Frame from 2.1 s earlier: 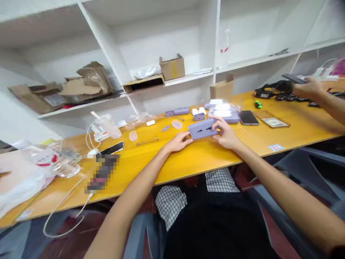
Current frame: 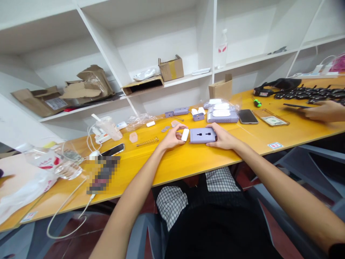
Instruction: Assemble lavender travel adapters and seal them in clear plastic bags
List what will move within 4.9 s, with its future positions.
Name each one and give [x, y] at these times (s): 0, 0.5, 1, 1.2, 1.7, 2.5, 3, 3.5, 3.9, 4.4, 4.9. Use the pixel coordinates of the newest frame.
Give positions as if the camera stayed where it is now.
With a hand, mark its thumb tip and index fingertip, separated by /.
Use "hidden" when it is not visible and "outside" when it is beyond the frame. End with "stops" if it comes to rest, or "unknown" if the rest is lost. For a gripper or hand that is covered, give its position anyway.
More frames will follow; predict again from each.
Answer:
left hand: [185, 143]/[187, 128] [187, 145]/[189, 126] [190, 147]/[191, 132] [190, 145]/[191, 135] [191, 139]/[192, 133] stops

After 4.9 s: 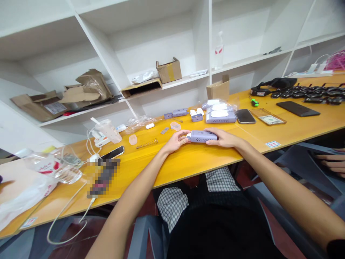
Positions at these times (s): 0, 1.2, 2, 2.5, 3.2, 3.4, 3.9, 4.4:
left hand: [190, 139]/[191, 134] [190, 140]/[191, 134] [187, 137]/[190, 133] [189, 134]/[190, 132] [184, 145]/[187, 131] [184, 144]/[187, 132] [185, 144]/[188, 133] [189, 142]/[188, 134]

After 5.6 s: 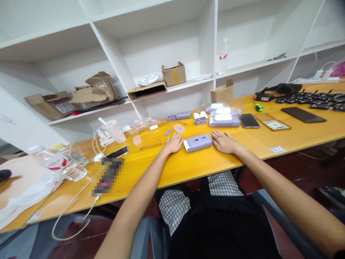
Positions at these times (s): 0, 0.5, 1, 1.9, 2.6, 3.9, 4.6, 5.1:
translucent pinkish cap: [137, 140] [137, 140] [152, 141] [179, 141] [187, 143] stops
left hand: [184, 140]/[182, 134] [170, 132]/[171, 130] [142, 141]/[137, 136] [178, 149]/[186, 141] [190, 154]/[191, 137] [193, 148]/[191, 132] [183, 140]/[180, 135] [183, 141]/[181, 135]
right hand: [212, 140]/[210, 134] [213, 139]/[211, 134] [212, 140]/[209, 133] [207, 149]/[203, 135] [207, 148]/[203, 134] [207, 145]/[206, 127] [214, 138]/[210, 131] [213, 139]/[210, 134]

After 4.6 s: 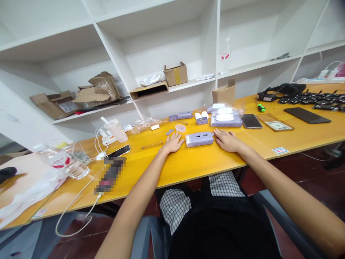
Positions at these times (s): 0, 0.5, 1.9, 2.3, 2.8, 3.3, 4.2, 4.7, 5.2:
white oval plug cover: [205, 114] [205, 114] [205, 114] [205, 114] [205, 114] [204, 114] [201, 116] [201, 130] [203, 135]
left hand: [184, 140]/[182, 134] [185, 140]/[183, 135] [185, 141]/[184, 135] [185, 142]/[184, 136] [179, 135]/[181, 133] [180, 139]/[189, 136] [183, 138]/[190, 135] [194, 148]/[193, 132] [193, 150]/[192, 134]
right hand: [215, 138]/[211, 131] [214, 139]/[211, 134] [214, 140]/[210, 134] [212, 142]/[210, 138] [214, 139]/[210, 137] [205, 114]/[204, 112] [203, 120]/[202, 115] [204, 134]/[204, 128] [209, 136]/[203, 132]

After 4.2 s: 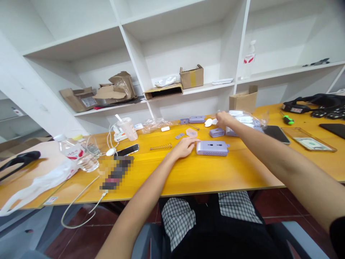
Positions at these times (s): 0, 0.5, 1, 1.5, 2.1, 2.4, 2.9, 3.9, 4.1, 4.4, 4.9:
white oval plug cover: [215, 122] [217, 138] [218, 144] stops
left hand: [194, 144]/[202, 141] [205, 156]/[206, 139] [204, 158]/[205, 140] [206, 155]/[206, 141] [205, 156]/[205, 142] [205, 155]/[206, 142] [205, 156]/[207, 148] stops
right hand: [217, 126]/[217, 120] [220, 143]/[219, 136] [224, 146]/[218, 140] [228, 142]/[221, 141] [227, 143]/[220, 141] stops

